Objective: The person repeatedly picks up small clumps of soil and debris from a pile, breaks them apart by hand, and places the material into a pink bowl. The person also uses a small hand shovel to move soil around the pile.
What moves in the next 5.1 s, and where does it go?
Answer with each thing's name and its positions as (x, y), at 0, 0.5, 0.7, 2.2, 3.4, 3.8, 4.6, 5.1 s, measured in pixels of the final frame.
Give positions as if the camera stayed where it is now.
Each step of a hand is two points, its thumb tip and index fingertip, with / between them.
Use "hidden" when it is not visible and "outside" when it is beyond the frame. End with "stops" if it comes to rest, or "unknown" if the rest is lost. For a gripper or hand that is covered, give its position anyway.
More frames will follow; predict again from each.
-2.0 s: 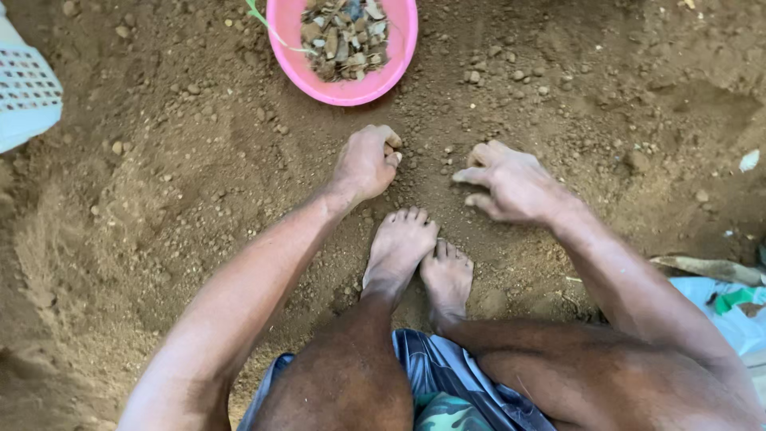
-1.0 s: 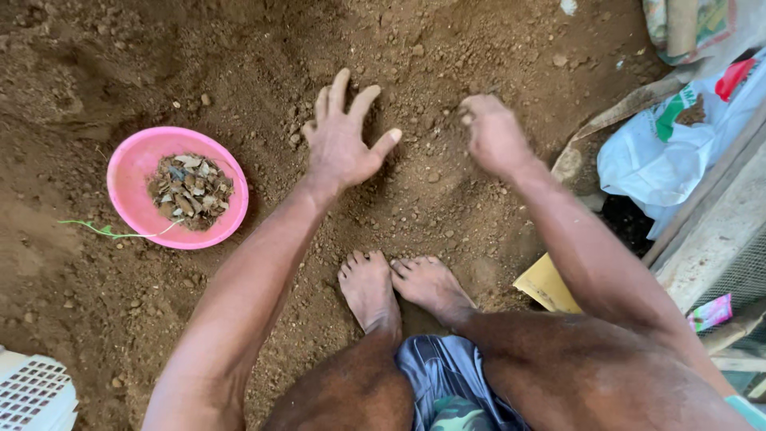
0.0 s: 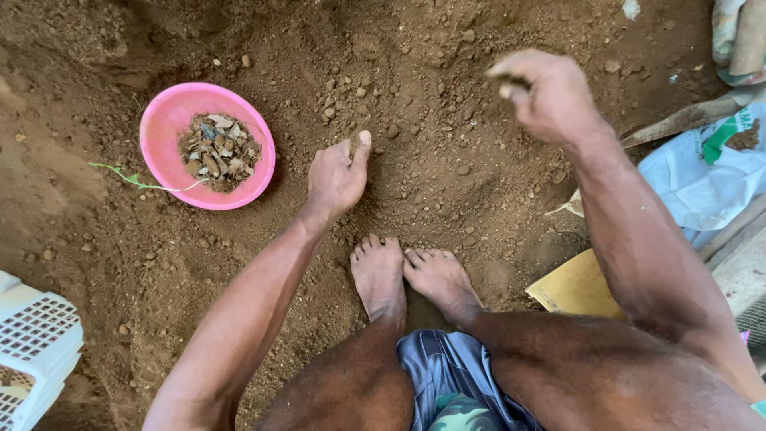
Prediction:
left hand: (366, 138)/(354, 169) (353, 159)/(346, 135) (338, 155)/(334, 136) (322, 178)/(322, 171) (325, 193)/(322, 183) (320, 194)/(321, 184) (323, 174)/(291, 147) (385, 159)/(385, 153)
right hand: (506, 86)/(488, 78) (458, 124)/(458, 126) (454, 120)/(453, 119) (386, 144)/(387, 141) (295, 107)/(286, 94) (361, 162)/(355, 155) (329, 132)/(309, 89) (486, 144)/(470, 129)

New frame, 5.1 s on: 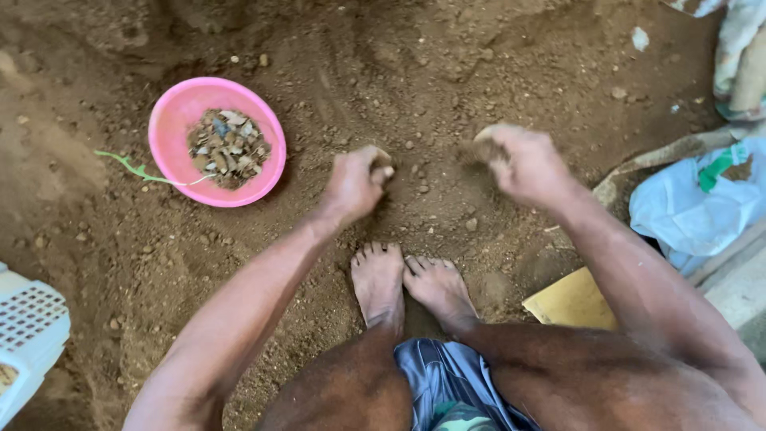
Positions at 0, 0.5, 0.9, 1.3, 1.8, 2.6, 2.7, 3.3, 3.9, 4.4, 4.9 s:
handful of brown soil clumps: hidden hidden hidden (392, 113) hidden hidden hidden (406, 140) (407, 143) (407, 148) (357, 169)
left hand: (389, 171)/(390, 164) (485, 163)/(473, 117) (436, 180)/(455, 169) (382, 116)/(386, 119) (448, 153)/(444, 123) (412, 122)/(396, 157) (409, 117)/(399, 144) (408, 123)/(403, 142) (419, 147)/(419, 145) (414, 154)/(415, 138) (372, 182)/(377, 171)
right hand: (490, 158)/(475, 143) (630, 79)/(605, 119) (568, 132)/(562, 149) (543, 118)/(532, 121) (472, 154)/(473, 144) (510, 167)/(500, 162) (521, 154)/(515, 154) (540, 171)/(544, 169) (565, 114)/(567, 111) (556, 112)/(557, 107) (511, 109)/(513, 103)

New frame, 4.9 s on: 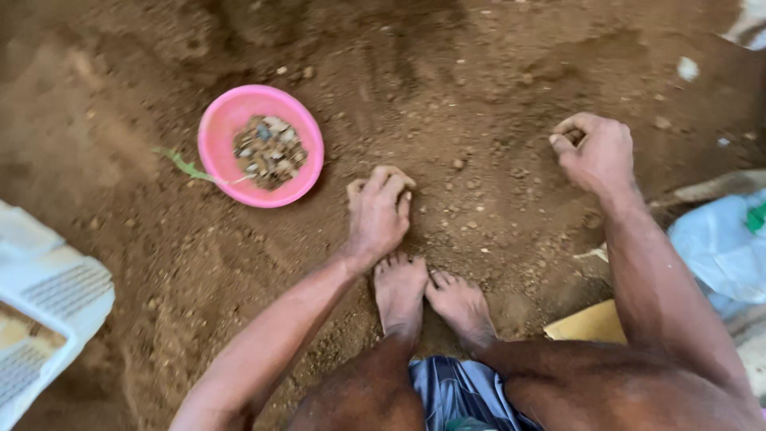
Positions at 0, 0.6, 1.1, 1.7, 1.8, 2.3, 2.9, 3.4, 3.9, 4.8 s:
handful of brown soil clumps: (392, 183) (337, 200) (379, 179) (387, 179) (377, 185) (278, 209) hidden hidden hidden hidden
left hand: (406, 197)/(411, 187) (351, 205)/(334, 182) (390, 183)/(386, 169) (397, 180)/(395, 177) (384, 186)/(383, 185) (288, 207)/(269, 198) (246, 212)/(242, 213) (371, 155)/(361, 137) (400, 144)/(392, 133) (398, 153)/(394, 143)
right hand: (550, 135)/(552, 129) (415, 131)/(410, 128) (476, 168)/(479, 163) (429, 143)/(424, 135) (409, 143)/(413, 133) (323, 170)/(310, 158) (389, 172)/(389, 166) outside (503, 15)/(502, 20) outside/(517, 2)

